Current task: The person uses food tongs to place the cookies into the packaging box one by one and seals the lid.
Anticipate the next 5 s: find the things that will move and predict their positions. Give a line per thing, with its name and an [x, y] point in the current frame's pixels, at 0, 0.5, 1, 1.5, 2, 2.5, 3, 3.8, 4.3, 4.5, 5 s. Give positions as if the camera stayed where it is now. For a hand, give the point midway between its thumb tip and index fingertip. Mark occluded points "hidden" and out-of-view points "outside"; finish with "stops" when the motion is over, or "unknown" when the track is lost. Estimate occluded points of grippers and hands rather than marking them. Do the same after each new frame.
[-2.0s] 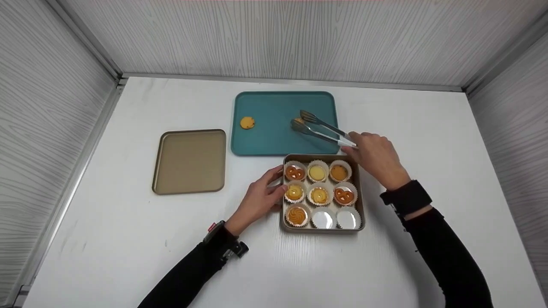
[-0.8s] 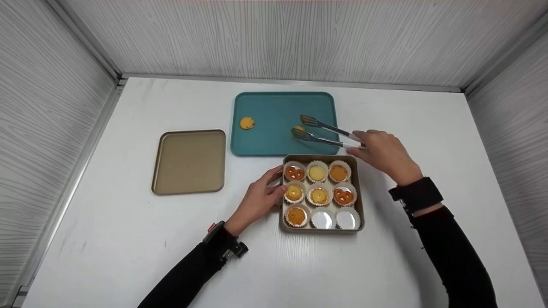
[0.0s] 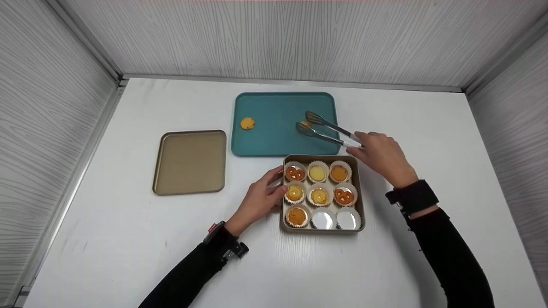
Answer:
metal food tongs: [342, 136] [343, 136] [347, 137] [342, 136] [347, 137] [351, 140] [356, 136] [341, 133] [349, 137] stops
flower-shaped swirl cookie: [305, 127] [306, 126] [309, 126] [309, 125] [311, 130] [313, 129] [315, 120] [309, 121] [313, 124] stops
right hand: [347, 142] [350, 145] [353, 145] [348, 143] [354, 144] [357, 144] [362, 141] [346, 139] [354, 145] stops

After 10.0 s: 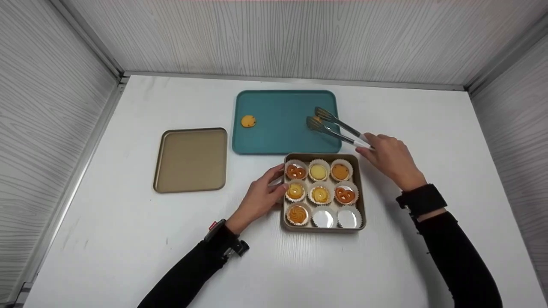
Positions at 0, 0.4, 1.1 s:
metal food tongs: [350, 135] [355, 136] [349, 119]
right hand: [357, 141] [361, 143] [352, 123]

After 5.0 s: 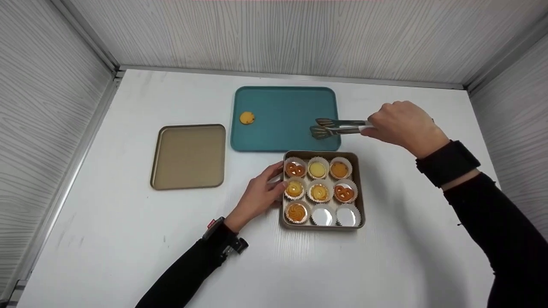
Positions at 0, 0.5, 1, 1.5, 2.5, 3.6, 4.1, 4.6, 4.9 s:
metal food tongs: [360, 127] [367, 125] [370, 123] [373, 123] [339, 131] [338, 142] [362, 155] [387, 187] [394, 202]
flower-shaped swirl cookie: [320, 132] [323, 132] [326, 130] [327, 130] [286, 136] [290, 138] [306, 150] [322, 185] [326, 204]
right hand: [370, 129] [375, 129] [379, 127] [383, 127] [350, 138] [347, 148] [372, 161] [391, 190] [399, 202]

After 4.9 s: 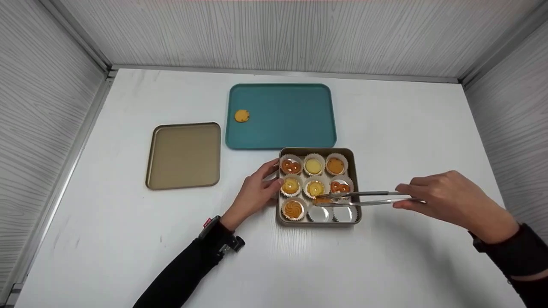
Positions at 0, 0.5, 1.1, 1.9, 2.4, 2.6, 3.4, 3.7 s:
metal food tongs: [390, 198] [382, 203] [380, 202] [396, 197] [379, 157] [359, 145] [284, 114] [281, 113]
flower-shaped swirl cookie: [322, 201] [321, 211] [319, 208] [319, 213] stops
right hand: [395, 197] [390, 198] [385, 195] [400, 192] [382, 159] [364, 149] [292, 121] [285, 120]

